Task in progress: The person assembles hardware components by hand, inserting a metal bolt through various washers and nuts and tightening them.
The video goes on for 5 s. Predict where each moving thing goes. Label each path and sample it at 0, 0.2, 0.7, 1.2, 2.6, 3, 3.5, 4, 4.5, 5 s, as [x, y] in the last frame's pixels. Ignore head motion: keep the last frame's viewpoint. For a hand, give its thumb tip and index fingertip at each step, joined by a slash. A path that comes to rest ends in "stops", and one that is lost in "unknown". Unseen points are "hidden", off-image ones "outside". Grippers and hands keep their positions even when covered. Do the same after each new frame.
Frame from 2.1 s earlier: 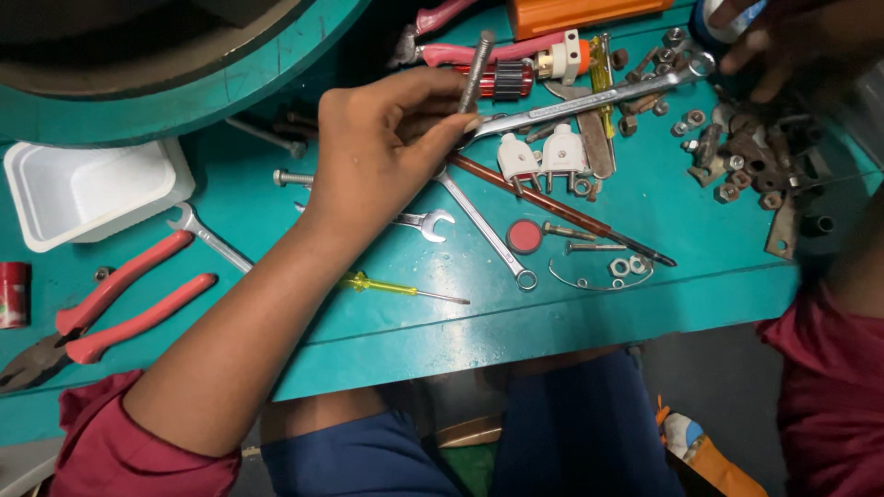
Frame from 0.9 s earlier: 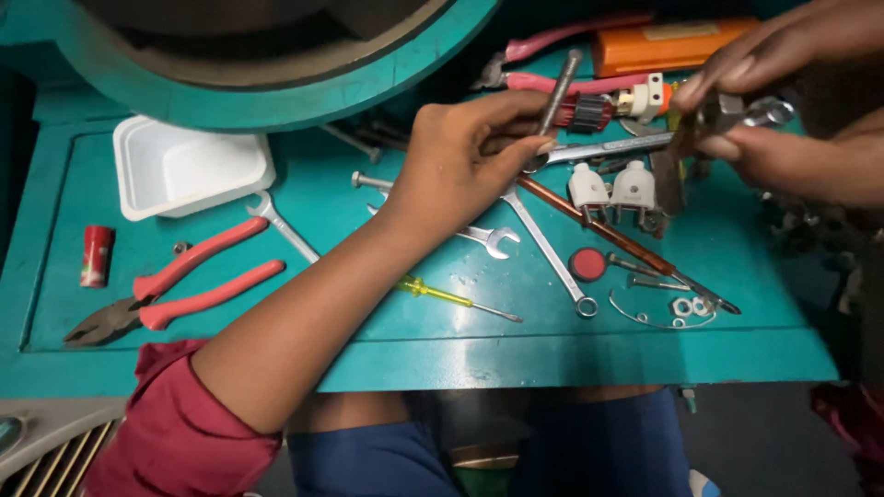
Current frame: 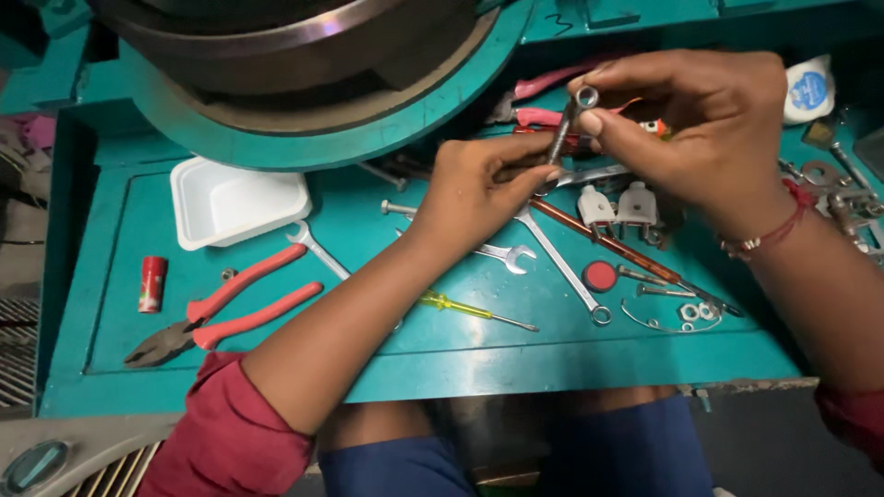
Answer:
long threaded metal bolt: [562, 135] [564, 134] [566, 148] [565, 151] [573, 167] [573, 170] [568, 167] stops
steel hex nut: [587, 97] [584, 96] [585, 114] [587, 122] [592, 148] [592, 155] [578, 148] [582, 145] [584, 143] [577, 149]
left hand: [553, 173]/[561, 134] [554, 177]/[561, 138] [552, 180]/[562, 143] [552, 182]/[560, 146] [554, 190]/[563, 159] [550, 193]/[561, 161] [550, 190]/[561, 160] [550, 191]/[560, 165] stops
right hand: [592, 114]/[596, 82] [590, 106]/[592, 73] [591, 127]/[591, 93] [591, 137]/[600, 108] [590, 168]/[591, 128] [582, 174]/[590, 112] [569, 186]/[586, 125] [577, 170]/[575, 125] [578, 160]/[581, 123] [568, 176]/[577, 114]

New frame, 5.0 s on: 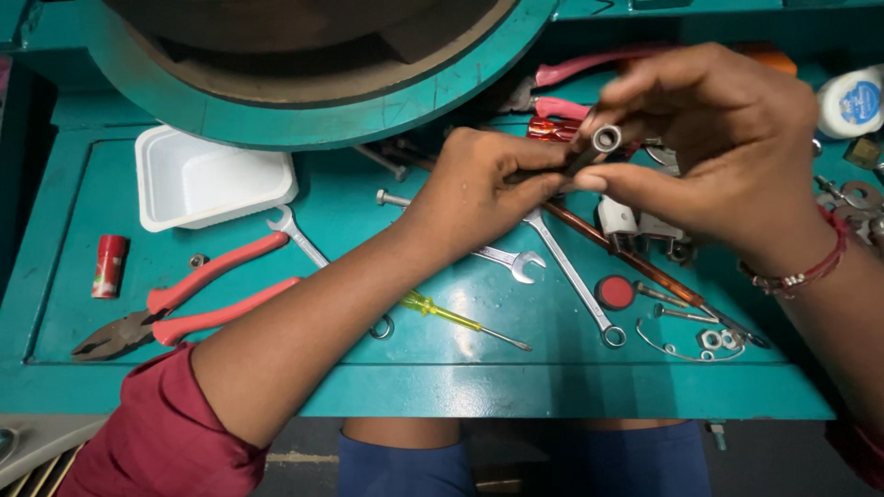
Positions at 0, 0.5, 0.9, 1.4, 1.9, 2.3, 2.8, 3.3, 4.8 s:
long threaded metal bolt: [581, 160] [586, 155] [587, 153] [585, 155] [584, 158] [589, 159] [595, 153] [590, 152] [590, 140]
steel hex nut: [606, 138] [665, 84] [616, 131] [614, 135] [613, 130] [619, 134] [628, 128] [623, 125] [614, 105]
left hand: [561, 183]/[573, 157] [566, 183]/[586, 146] [564, 183]/[585, 145] [563, 182]/[584, 145] [562, 181]/[583, 147] [565, 180]/[587, 149] [570, 182]/[589, 151] [568, 183]/[583, 150] [568, 176]/[586, 143]
right hand: [593, 168]/[610, 98] [641, 116]/[661, 66] [619, 157]/[632, 119] [604, 163]/[599, 116] [599, 155]/[607, 109] [592, 152]/[634, 124] [612, 164]/[615, 79] [610, 151]/[600, 114] [606, 139]/[604, 73]

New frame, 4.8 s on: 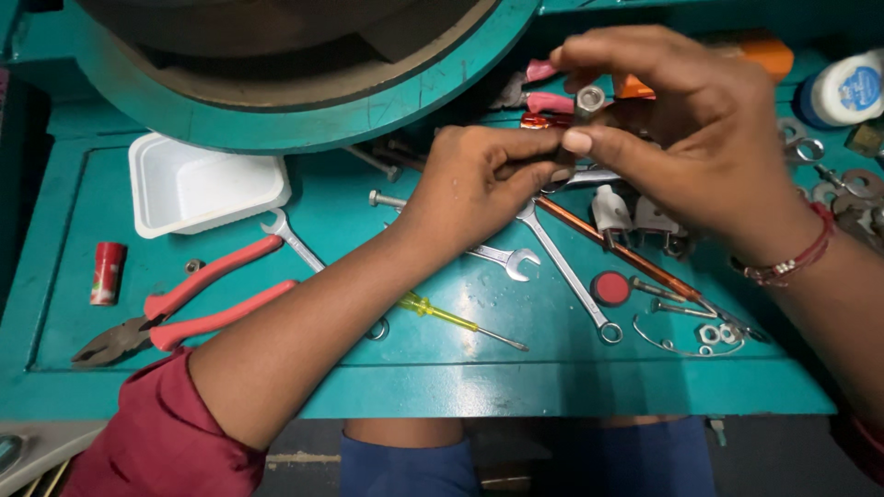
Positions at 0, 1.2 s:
left hand: [555, 172]/[571, 138] [583, 166]/[574, 160]
right hand: [584, 133]/[577, 67] [588, 136]/[597, 45]

